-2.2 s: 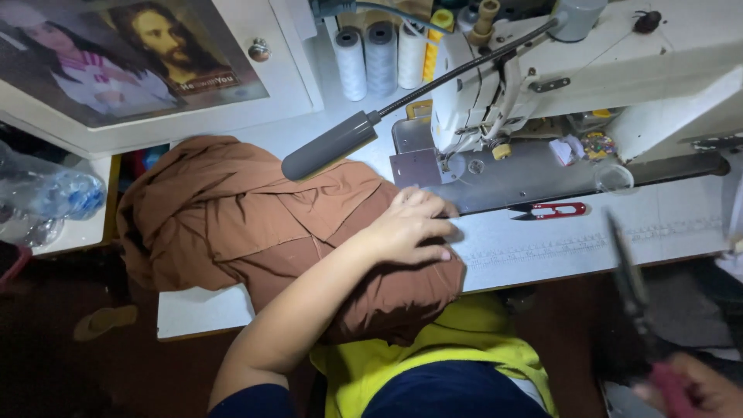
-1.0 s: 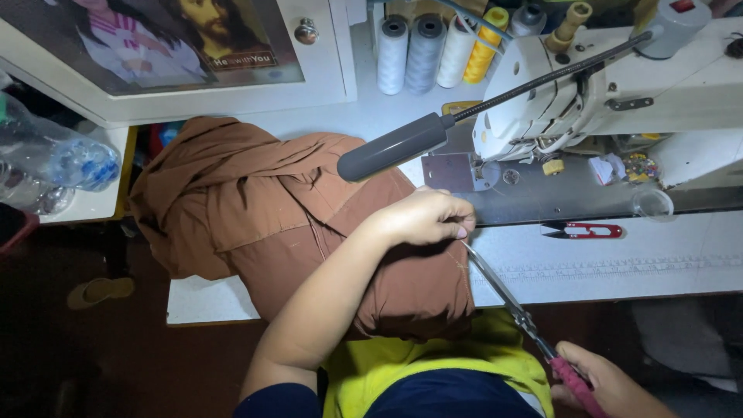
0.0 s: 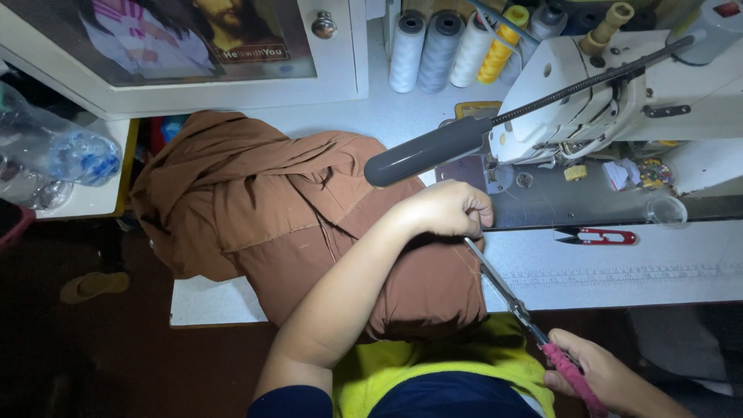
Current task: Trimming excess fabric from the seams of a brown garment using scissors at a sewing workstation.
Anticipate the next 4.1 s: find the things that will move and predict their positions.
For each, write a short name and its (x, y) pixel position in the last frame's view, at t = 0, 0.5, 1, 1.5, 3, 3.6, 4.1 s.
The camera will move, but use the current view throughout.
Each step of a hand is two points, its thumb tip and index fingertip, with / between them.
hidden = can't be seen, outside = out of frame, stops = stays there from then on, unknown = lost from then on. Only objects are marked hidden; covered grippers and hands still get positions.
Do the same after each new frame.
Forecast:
large scissors with pink handle: (525, 316) (523, 315) (522, 314) (521, 314) (524, 312) (510, 301) (504, 301)
left hand: (475, 233)/(486, 229) (476, 233)/(486, 230) (475, 232)/(485, 230) (476, 230)/(487, 226) (413, 158)/(414, 153) (400, 163)/(390, 164) (403, 169)/(397, 171)
right hand: (538, 374)/(538, 367) (538, 374)/(539, 369) (535, 372)/(538, 368) (529, 370)/(548, 370) (528, 369)/(536, 368) (520, 351)/(521, 353) (517, 354)/(513, 353)

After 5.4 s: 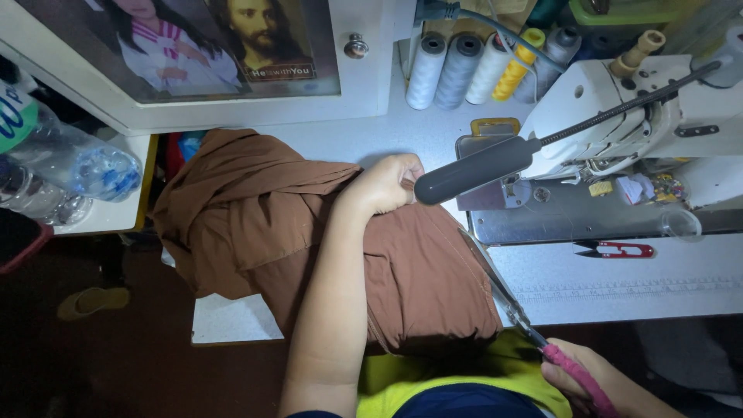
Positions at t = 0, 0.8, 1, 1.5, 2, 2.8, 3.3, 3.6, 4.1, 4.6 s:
large scissors with pink handle: (519, 317) (522, 320) (521, 317) (512, 306) (512, 308) (512, 300) (497, 289) (497, 289) (498, 289) (494, 281)
left hand: (409, 197)/(423, 188) (408, 198)/(424, 188) (410, 194)/(423, 189) (412, 197)/(424, 185) (415, 192)/(422, 188) (415, 196)/(421, 185) (411, 198)/(419, 185) (417, 200)/(419, 185) (411, 201)/(416, 184) (392, 184)/(409, 179)
right hand: (537, 367)/(527, 369) (533, 374)/(550, 386) (532, 373)/(555, 382) (526, 355)/(530, 362) (522, 357)/(539, 368) (531, 339)/(550, 357) (510, 332)/(527, 342) (508, 332)/(529, 344) (509, 336)/(533, 344) (504, 320)/(528, 333)

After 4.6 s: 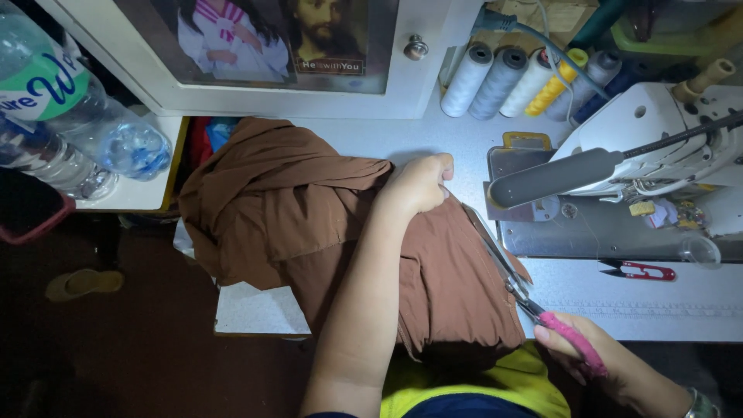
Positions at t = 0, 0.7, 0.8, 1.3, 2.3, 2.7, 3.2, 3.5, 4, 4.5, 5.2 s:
large scissors with pink handle: (520, 291) (524, 291) (521, 291) (517, 286) (507, 278) (507, 274) (503, 265) (497, 258) (494, 256) (493, 254) (512, 244)
left hand: (429, 186)/(446, 183) (428, 187)/(439, 181) (430, 186)/(440, 180) (426, 182)/(442, 180) (432, 187)/(427, 174) (429, 195)/(432, 177) (417, 189)/(428, 174) (419, 191)/(426, 165) (419, 191)/(423, 153) (419, 192)/(420, 156) (418, 187)/(428, 144)
right hand: (530, 330)/(552, 345) (541, 331)/(558, 349) (541, 334)/(560, 349) (527, 327)/(555, 342) (516, 318)/(549, 329) (515, 316)/(538, 327) (510, 301)/(540, 311) (504, 293)/(529, 306) (499, 296)/(538, 300) (498, 290)/(533, 295) (527, 277)/(547, 289)

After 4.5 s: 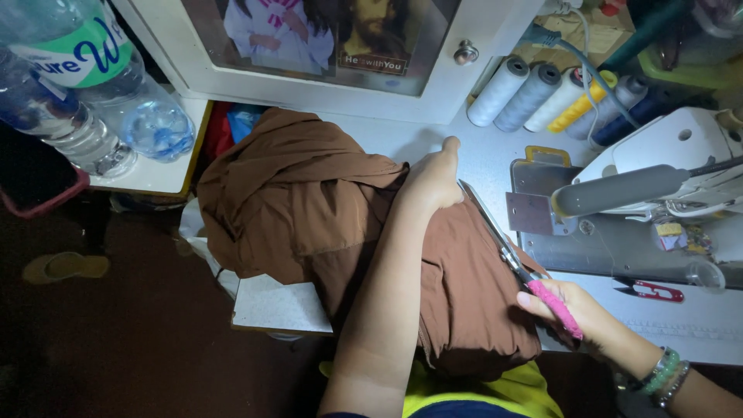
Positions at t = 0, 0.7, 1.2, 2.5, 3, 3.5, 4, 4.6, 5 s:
large scissors with pink handle: (513, 262) (535, 253) (550, 285) (531, 269) (527, 263) (527, 259) (529, 255) (562, 233) (563, 237)
brown fabric scrap strip: hidden hidden hidden hidden hidden hidden hidden (531, 243) (517, 235)
left hand: (451, 195)/(454, 160) (451, 190)/(461, 149) (482, 203)/(483, 196) (479, 200)/(495, 174) (474, 199)/(493, 173) (488, 198)/(492, 174) (489, 195)/(491, 176) (466, 194)/(469, 179) (468, 188)/(467, 168)
right hand: (516, 299)/(552, 305) (550, 286)/(568, 300) (540, 341)/(587, 349) (512, 319)/(568, 330) (506, 314)/(560, 321) (505, 310)/(559, 318) (518, 306)/(564, 319) (585, 289)/(596, 270) (547, 262)/(543, 264)

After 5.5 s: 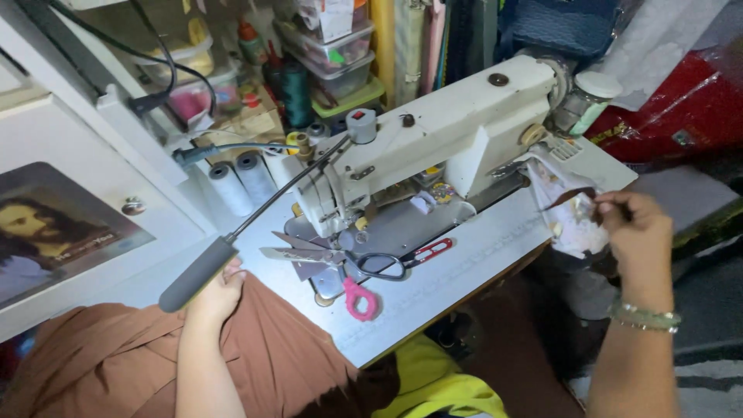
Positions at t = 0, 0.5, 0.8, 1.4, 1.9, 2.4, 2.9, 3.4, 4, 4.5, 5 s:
brown garment: (163, 366) (168, 364) (164, 369) (176, 373) (166, 395) (185, 388) (211, 385) (231, 383) (255, 356) (199, 377) (205, 399)
large scissors with pink handle: (340, 264) (340, 264) (340, 264) (340, 264) (340, 264) (319, 285) outside stops
left hand: (240, 273)/(239, 265) (233, 269)/(233, 264) (219, 255)/(224, 248) (211, 252)/(209, 253) (232, 322)/(223, 311) (295, 352)/(261, 322) (176, 300)/(170, 305) (98, 316)/(105, 309) (3, 360)/(17, 341) outside (94, 365)/(31, 363)
right hand: (600, 208)/(594, 202) (564, 185)/(551, 176) (539, 204)/(556, 188) (527, 199)/(536, 175) (427, 281)/(422, 253) (367, 303)/(348, 283) (346, 360)/(353, 319) (422, 326)/(420, 321) outside (354, 385)/(330, 365) (380, 397)/(364, 375)

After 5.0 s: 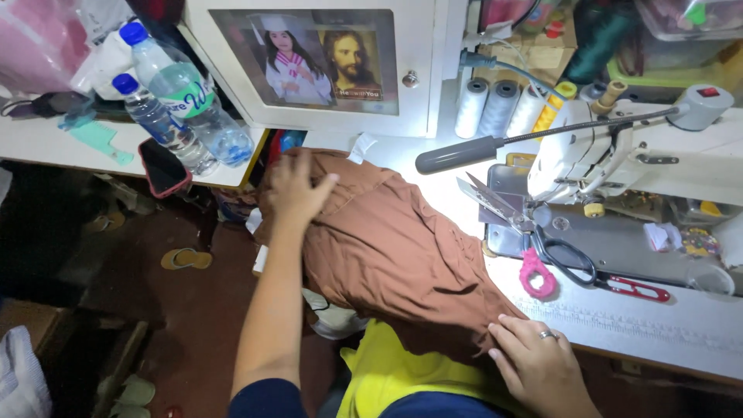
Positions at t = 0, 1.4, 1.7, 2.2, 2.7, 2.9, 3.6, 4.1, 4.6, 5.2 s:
brown garment: (377, 246) (369, 233) (370, 234) (369, 235) (377, 235) (370, 229) (365, 223) stops
large scissors with pink handle: (529, 231) (529, 231) (529, 231) (529, 231) (501, 205) (493, 200) (556, 327) (522, 305) (509, 297) (502, 289)
left hand: (335, 173)/(305, 149) (426, 243)/(408, 231) (403, 239)/(392, 244) (422, 226)/(412, 216) (426, 203)/(426, 183) (427, 197)/(438, 185) (474, 261)/(476, 257) (479, 254)/(487, 257) stops
right hand: (493, 354)/(492, 327) (461, 292)/(462, 262) (458, 293)/(465, 259) (477, 286)/(478, 262) (538, 273)/(539, 251) (546, 272)/(547, 255) outside (573, 411)/(582, 402) (559, 400)/(583, 390) (550, 388)/(574, 379)

